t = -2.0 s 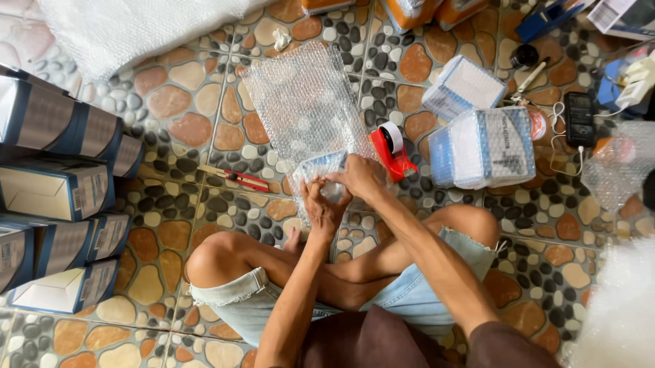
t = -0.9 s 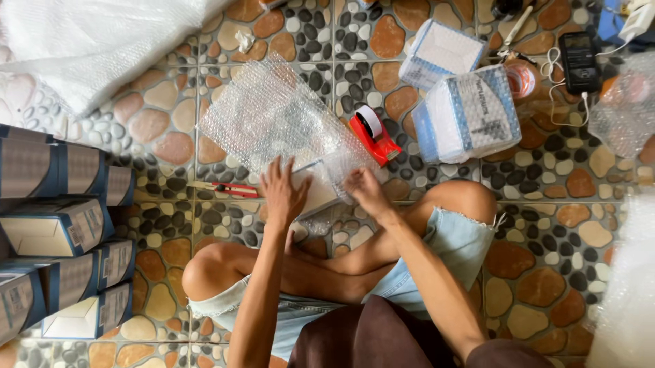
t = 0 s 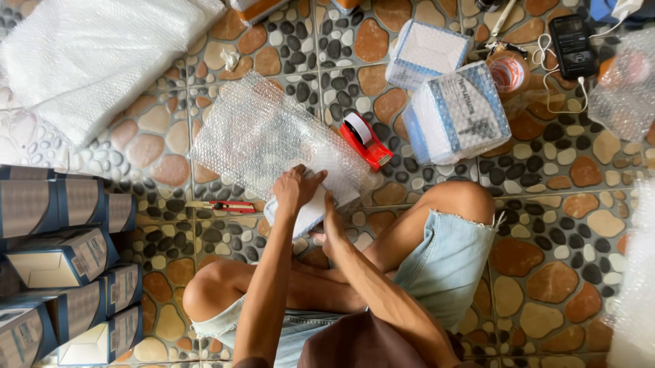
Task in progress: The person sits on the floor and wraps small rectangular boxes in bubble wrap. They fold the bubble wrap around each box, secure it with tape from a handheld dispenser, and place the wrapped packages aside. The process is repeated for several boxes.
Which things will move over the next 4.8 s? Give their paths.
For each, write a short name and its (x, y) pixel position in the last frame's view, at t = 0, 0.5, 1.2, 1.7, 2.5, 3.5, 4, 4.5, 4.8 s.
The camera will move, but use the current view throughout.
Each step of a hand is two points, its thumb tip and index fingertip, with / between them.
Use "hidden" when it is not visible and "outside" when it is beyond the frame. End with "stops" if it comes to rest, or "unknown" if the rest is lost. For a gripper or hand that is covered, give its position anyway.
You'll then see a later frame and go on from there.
small blue and white box in bubble wrap: (305, 204) (308, 184) (311, 184) (311, 190) (311, 184) (299, 170) (364, 66) (366, 71) (366, 71)
blue and white aquarium pump box: (25, 333) (25, 333) (25, 333) (25, 333) (25, 333) (25, 333) (25, 333) (25, 333) outside
clear bubble wrap sheet: (271, 138) (271, 138) (271, 138) (271, 138) (271, 138) (271, 138) (269, 167) (276, 155) (285, 152)
left hand: (326, 171)/(306, 176) (293, 207)/(289, 197) (328, 217)/(318, 202) (328, 212)/(313, 197) (330, 210)/(317, 197) (267, 191)/(258, 186) (288, 210)/(289, 181) (242, 193)/(216, 181) (3, 319)/outside
right hand: (329, 182)/(324, 203) (313, 208)/(307, 190) (311, 176)/(314, 170) (377, 151)/(387, 138) (309, 180)/(321, 185) (293, 195)/(324, 141) (343, 83)/(367, 34) (335, 231)/(325, 203) (335, 224)/(327, 203)

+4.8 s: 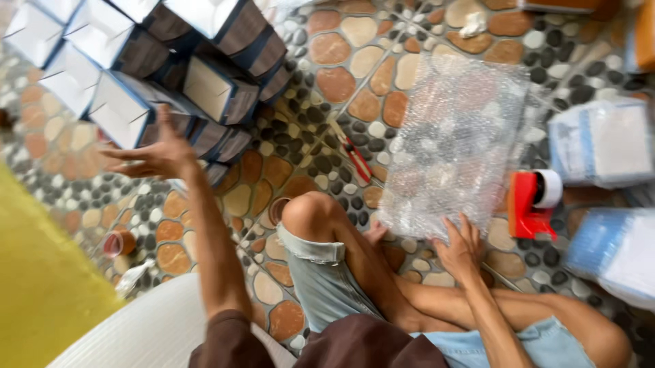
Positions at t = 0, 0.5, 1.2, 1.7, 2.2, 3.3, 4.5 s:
blue and white aquarium pump box: (138, 112) (309, 133) (470, 148) (471, 106) (434, 123) (450, 201) (445, 202)
clear bubble wrap sheet: (452, 148) (457, 163) (462, 162) (462, 162) (462, 162) (444, 153) (449, 154)
left hand: (163, 104)/(99, 151) (329, 186)/(261, 138) (421, 175)/(460, 124) (464, 117)/(444, 67) (387, 123)/(410, 131) (435, 117)/(441, 112) (448, 226)/(434, 183)
right hand: (434, 240)/(443, 218) (439, 253)/(443, 253) (444, 223)/(456, 218) (461, 140)/(463, 143) (431, 134)/(447, 123) (463, 214)/(483, 200) (450, 222)/(474, 199)

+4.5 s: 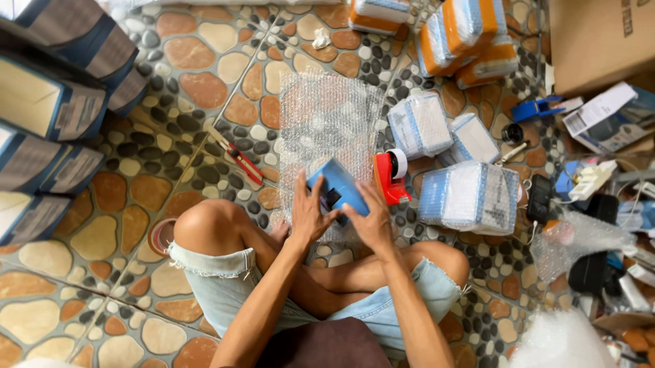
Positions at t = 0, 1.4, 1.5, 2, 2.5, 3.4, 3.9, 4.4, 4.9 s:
blue and white aquarium pump box: (336, 190) (337, 154) (336, 156) (332, 153) (332, 151) (330, 164) (329, 160) (335, 162) (335, 162)
clear bubble wrap sheet: (327, 148) (327, 148) (327, 148) (327, 148) (332, 154) (333, 165) (333, 166) (335, 139) (332, 139)
left hand: (342, 211)/(324, 175) (326, 174)/(307, 154) (327, 180)/(306, 155) (322, 183)/(303, 153) (313, 228)/(322, 215) (314, 232)/(315, 227) (315, 230)/(316, 231) (322, 156)/(324, 157) (338, 187)/(349, 158)
right hand: (344, 205)/(358, 183) (342, 179)/(370, 143) (341, 180)/(370, 153) (338, 174)/(346, 169) (339, 231)/(340, 230) (333, 197)/(329, 140) (339, 185)/(324, 136) (350, 165)/(353, 164) (346, 110)/(350, 95)

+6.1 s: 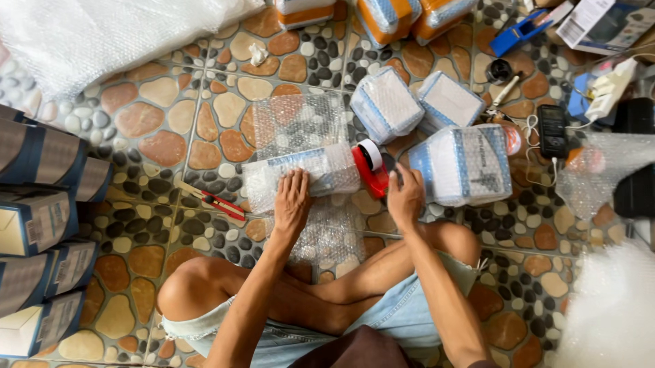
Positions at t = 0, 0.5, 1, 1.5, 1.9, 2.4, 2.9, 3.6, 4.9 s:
blue and white aquarium pump box: (302, 173) (293, 179) (297, 177) (296, 176) (223, 146) (205, 151) stops
blue and white aquarium pump box: (36, 218) (36, 218) (36, 218) (36, 218) (36, 218) (36, 218) (31, 244) (309, 174) (315, 173)
clear bubble wrap sheet: (302, 175) (295, 180) (299, 179) (298, 178) (222, 146) (205, 151) stops
clear bubble wrap sheet: (309, 199) (309, 199) (309, 199) (309, 199) (297, 166) (307, 173) (305, 173) (303, 176) (312, 180)
left hand: (313, 202)/(306, 173) (316, 202)/(301, 181) (314, 202)/(303, 188) (313, 209)/(303, 175) (249, 151)/(198, 136) (33, 183)/(54, 251) (46, 250)/(41, 294) (299, 208)/(272, 162) (324, 274)/(319, 242)
right hand: (394, 173)/(397, 164) (390, 185)/(390, 181) (349, 191)/(355, 193) (335, 199)/(335, 201) (318, 244)/(327, 216) (327, 242)/(333, 221) (323, 235)/(331, 221) (322, 179)/(336, 170) (338, 252)/(342, 247)

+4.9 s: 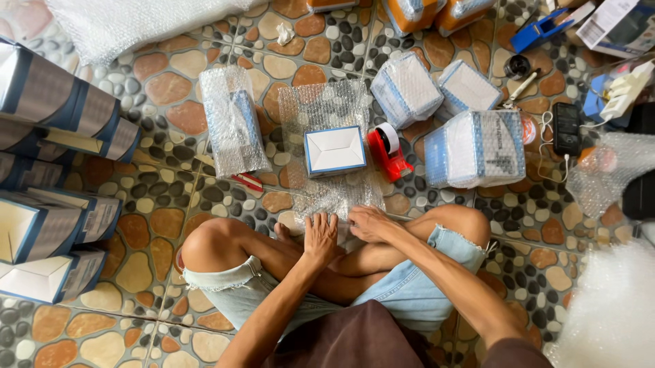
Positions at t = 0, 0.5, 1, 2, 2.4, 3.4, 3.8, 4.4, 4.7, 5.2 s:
blue and white aquarium pump box: (335, 151) (335, 151) (329, 160) (321, 164) (324, 163) (324, 170) (323, 169) (330, 162) (325, 171) (327, 175)
clear bubble wrap sheet: (331, 158) (325, 130) (322, 136) (316, 159) (325, 160) (324, 167) (322, 166) (331, 157) (326, 169) (327, 173)
left hand: (336, 251)/(333, 219) (309, 149)/(305, 141) (353, 191)/(343, 156) (332, 182)/(335, 161) (321, 190)/(330, 157) (329, 188)/(324, 173) (333, 190)/(323, 181) (326, 169)/(303, 165) (317, 190)/(309, 177) (333, 189)/(303, 175)
right hand: (350, 230)/(355, 225) (351, 145)/(354, 139) (344, 145)/(347, 141) (341, 162)/(335, 159) (343, 175)/(336, 171) (369, 174)/(375, 173) (341, 173)/(353, 179) (338, 163)/(356, 154) (332, 188)/(331, 171) (333, 170)/(343, 166)

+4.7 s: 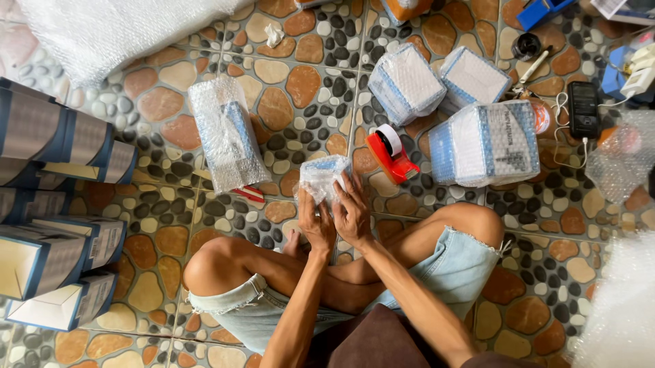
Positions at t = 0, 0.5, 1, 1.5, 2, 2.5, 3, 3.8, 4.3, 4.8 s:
blue and white aquarium pump box: (326, 180) (328, 184) (329, 186) (332, 186) (333, 183) (333, 180) (329, 178) (322, 162) stops
clear bubble wrap sheet: (326, 180) (328, 184) (327, 181) (332, 186) (333, 183) (333, 180) (329, 178) (326, 162) stops
left hand: (320, 200)/(310, 188) (336, 199)/(304, 187) (335, 197)/(304, 185) (359, 214)/(340, 193) (351, 209)/(338, 190) (350, 204)/(338, 196) (350, 202)/(337, 194) (298, 150)/(283, 159) (344, 142)/(331, 119) (331, 176)/(302, 161)
right hand: (334, 198)/(331, 181) (333, 181)/(344, 175) (331, 146)/(329, 117) (327, 170)/(327, 156) (384, 165)/(382, 158) (417, 180)/(417, 182) (330, 179)/(339, 181) (342, 200)/(368, 166) (356, 190)/(351, 194) (344, 173)/(348, 158)

